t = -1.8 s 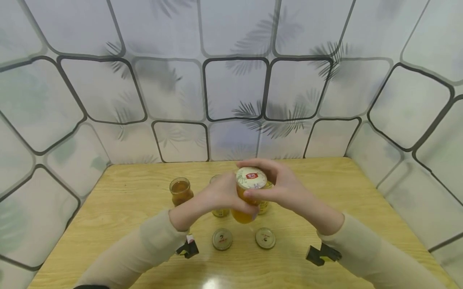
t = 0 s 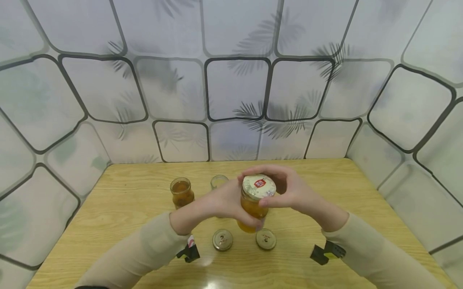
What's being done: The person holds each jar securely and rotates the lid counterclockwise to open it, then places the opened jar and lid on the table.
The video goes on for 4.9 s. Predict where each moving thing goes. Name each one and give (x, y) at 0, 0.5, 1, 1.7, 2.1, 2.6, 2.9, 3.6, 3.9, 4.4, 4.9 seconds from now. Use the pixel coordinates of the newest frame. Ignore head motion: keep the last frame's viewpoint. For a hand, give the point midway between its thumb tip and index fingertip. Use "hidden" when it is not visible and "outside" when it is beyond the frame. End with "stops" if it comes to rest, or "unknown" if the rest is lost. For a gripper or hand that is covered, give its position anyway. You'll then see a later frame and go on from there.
glass jar of orange fruit: (252, 210) (253, 206) (254, 205) (252, 206) (253, 205) (251, 205) (252, 206) (252, 208) (252, 208) (254, 209) (263, 209)
white patterned lid with red logo: (259, 185) (272, 183) (282, 185) (299, 191) (302, 199) (308, 215) (311, 219) (308, 233) stops
left hand: (264, 209) (259, 215) (258, 217) (257, 217) (257, 217) (255, 217) (256, 218) (255, 219) (255, 220) (257, 221) (267, 219)
right hand: (249, 188) (262, 185) (272, 186) (289, 191) (293, 199) (300, 214) (301, 217) (298, 233) (298, 233) stops

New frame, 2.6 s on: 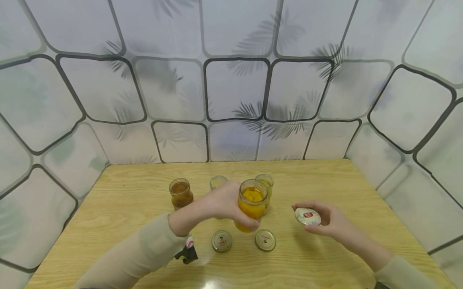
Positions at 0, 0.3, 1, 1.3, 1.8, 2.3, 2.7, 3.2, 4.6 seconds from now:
glass jar of orange fruit: (251, 206) (252, 207) (251, 209) (252, 209) (254, 210) (262, 210) (279, 210) (295, 205) (303, 199)
white patterned lid with red logo: (307, 216) (310, 220) (307, 234) stops
left hand: (255, 219) (255, 219) (255, 220) (254, 221) (257, 222) (267, 220) (285, 219) (301, 212) (308, 202)
right hand: (299, 215) (301, 218) (297, 234) (298, 234) stops

